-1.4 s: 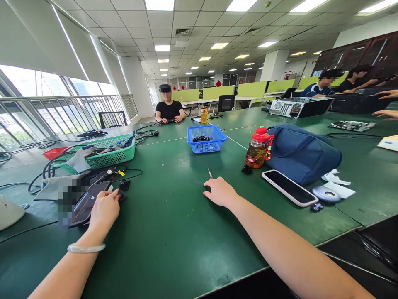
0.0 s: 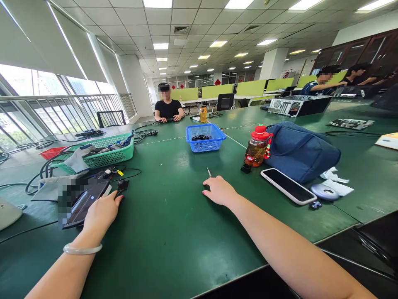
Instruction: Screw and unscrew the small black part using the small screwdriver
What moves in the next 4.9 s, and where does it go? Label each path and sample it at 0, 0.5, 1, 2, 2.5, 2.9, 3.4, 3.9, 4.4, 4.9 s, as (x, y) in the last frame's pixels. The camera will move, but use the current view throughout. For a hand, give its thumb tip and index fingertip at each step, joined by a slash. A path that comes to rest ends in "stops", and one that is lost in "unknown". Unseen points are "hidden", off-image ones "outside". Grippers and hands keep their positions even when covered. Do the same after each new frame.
left hand: (121, 195)/(117, 194) (120, 196)/(120, 187) (118, 197)/(121, 189) (120, 195)/(112, 185) (120, 194)/(110, 185) (122, 194)/(114, 185) (121, 199)/(123, 190) (122, 198)/(120, 186) (122, 197)/(117, 186) (122, 197)/(116, 189)

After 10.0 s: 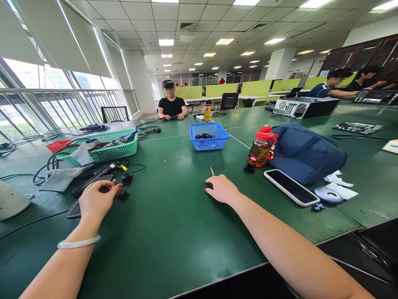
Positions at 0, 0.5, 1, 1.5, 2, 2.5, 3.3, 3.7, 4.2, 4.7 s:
small black mount part: (123, 195) (123, 192) (128, 207) (124, 191) (123, 193) (121, 196) (125, 194) (125, 192) (127, 195) (193, 189)
left hand: (120, 183)/(113, 185) (120, 187)/(126, 183) (131, 212)/(138, 200) (126, 197)/(129, 187) (127, 196)/(125, 188) (121, 197)/(125, 186) (128, 194)/(126, 186) (127, 192)/(127, 186) (131, 197)/(130, 186) (193, 196)/(190, 178)
right hand: (206, 189)/(206, 182) (206, 189)/(205, 182) (206, 189)/(205, 182) (207, 189)/(206, 182) (207, 190)/(205, 183) (206, 189)/(205, 183) (206, 190)/(205, 183) (206, 190)/(205, 184) (206, 190)/(205, 183) (216, 187)/(206, 178)

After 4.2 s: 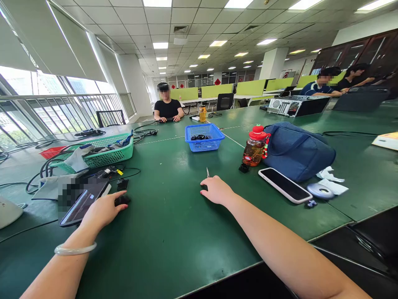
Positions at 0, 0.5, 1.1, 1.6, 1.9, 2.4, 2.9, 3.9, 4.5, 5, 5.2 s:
small screwdriver: (208, 174) (203, 178) (201, 178) (201, 174) (200, 178) (198, 186) (193, 195) (193, 195) (192, 195) (194, 189) (197, 183)
small black mount part: (123, 200) (188, 191) (189, 189) (185, 188) stops
left hand: (126, 203)/(125, 192) (188, 198)/(185, 181) (188, 193)/(190, 181) (185, 190)/(187, 185) (186, 191)/(187, 185) (187, 191)/(187, 186) stops
right hand: (201, 192)/(200, 185) (211, 189)/(201, 180) (206, 179)/(203, 180) (203, 168)/(203, 173) (194, 177)/(201, 180) (191, 185)/(194, 190) (186, 196)/(196, 202) (186, 196)/(196, 202) (185, 196)/(195, 201) (188, 191)/(194, 196) (192, 182)/(194, 188)

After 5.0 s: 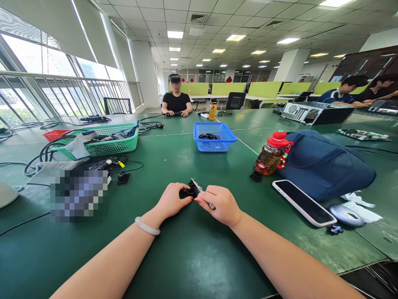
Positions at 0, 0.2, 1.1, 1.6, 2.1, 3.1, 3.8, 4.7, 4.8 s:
small screwdriver: (203, 196) (207, 189) (212, 180) stops
small black mount part: (188, 192) (189, 192) (191, 197) (193, 195) (167, 185) (122, 186) (114, 191) stops
left hand: (191, 197)/(190, 191) (191, 197)/(190, 191) (181, 183)/(177, 175) (202, 196)/(202, 183) (166, 188)/(168, 180) (125, 187)/(128, 183) (120, 188)/(119, 185) (117, 189)/(116, 186) (116, 189)/(116, 185)
right hand: (197, 198)/(201, 203) (202, 188)/(202, 194) (209, 190)/(208, 190) stops

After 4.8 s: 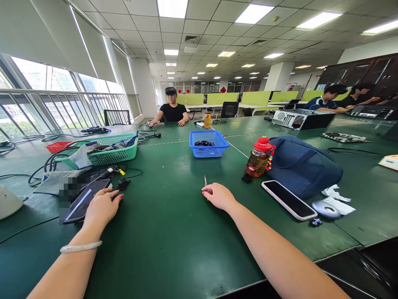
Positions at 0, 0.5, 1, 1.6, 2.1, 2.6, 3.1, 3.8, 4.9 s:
left hand: (119, 194)/(118, 191) (116, 198)/(118, 193) (114, 198)/(118, 194) (112, 198)/(116, 193) (114, 197)/(117, 193) (111, 200)/(119, 194) (119, 188)/(111, 195) (122, 191)/(114, 201) (120, 196)/(116, 194)

